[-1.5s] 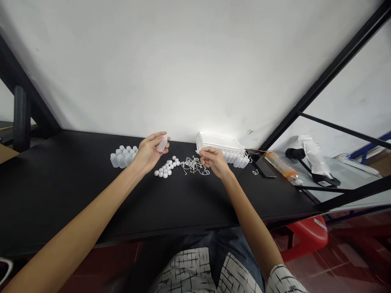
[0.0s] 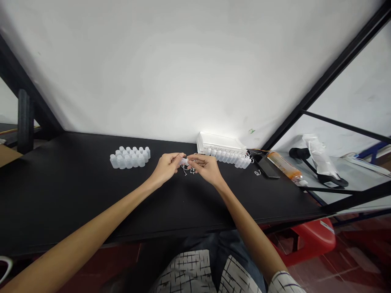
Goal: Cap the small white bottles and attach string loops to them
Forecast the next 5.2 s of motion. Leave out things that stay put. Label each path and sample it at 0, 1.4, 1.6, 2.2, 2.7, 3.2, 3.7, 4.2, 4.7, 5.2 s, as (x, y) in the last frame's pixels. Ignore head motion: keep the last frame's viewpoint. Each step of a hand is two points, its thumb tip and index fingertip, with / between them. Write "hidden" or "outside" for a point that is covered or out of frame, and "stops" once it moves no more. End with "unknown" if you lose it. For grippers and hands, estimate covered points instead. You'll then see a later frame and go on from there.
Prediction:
left hand: (186, 154)/(187, 161) (186, 164)/(195, 156) (187, 165)/(195, 159) (191, 161)/(194, 166) (188, 153)/(187, 160) (189, 155)/(186, 163) (187, 156)/(185, 163) (191, 162)/(192, 164) stops
right hand: (188, 162)/(186, 159) (190, 159)/(186, 159) (191, 160)/(187, 160) (192, 167)/(190, 167) (190, 163)/(189, 160) (190, 167)/(189, 165) (188, 170)/(187, 167) (192, 165)/(190, 168) (192, 167)/(190, 169) (193, 164)/(190, 167)

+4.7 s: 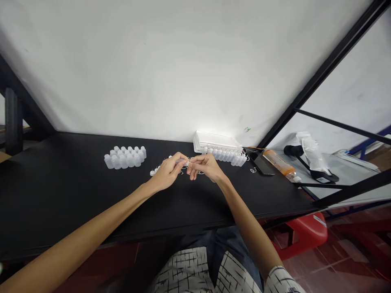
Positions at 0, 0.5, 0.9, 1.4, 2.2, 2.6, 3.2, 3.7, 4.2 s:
small translucent white bottle: (181, 162) (182, 162) (171, 147) (162, 144) (170, 155) (174, 157) (177, 161) stops
white string loop: (188, 162) (188, 163) (185, 147) (169, 142) hidden hidden hidden hidden hidden
small white bottle cap: hidden hidden hidden (166, 173) (182, 152) (181, 154) (182, 160) stops
left hand: (186, 161)/(188, 164) (186, 163)/(189, 163) (175, 148)/(176, 144) (167, 141)/(167, 146) (178, 157)/(177, 158) (180, 158)/(184, 153) (181, 162)/(187, 158) (181, 162)/(187, 159) (182, 164)/(184, 167)
right hand: (188, 165)/(186, 168) (189, 162)/(187, 165) (195, 146)/(192, 149) (167, 172)/(165, 173) (187, 149)/(186, 150) (183, 154)/(182, 153) (182, 155)/(184, 161) (186, 151)/(187, 164) (184, 152)/(190, 169)

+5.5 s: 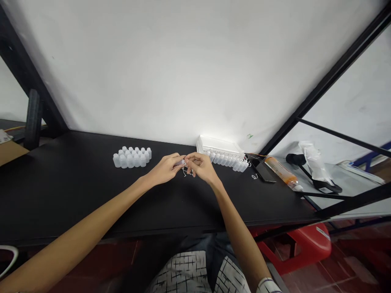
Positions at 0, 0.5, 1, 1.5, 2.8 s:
right hand: (185, 160)/(186, 159) (186, 156)/(188, 170) (185, 158)/(187, 168) stops

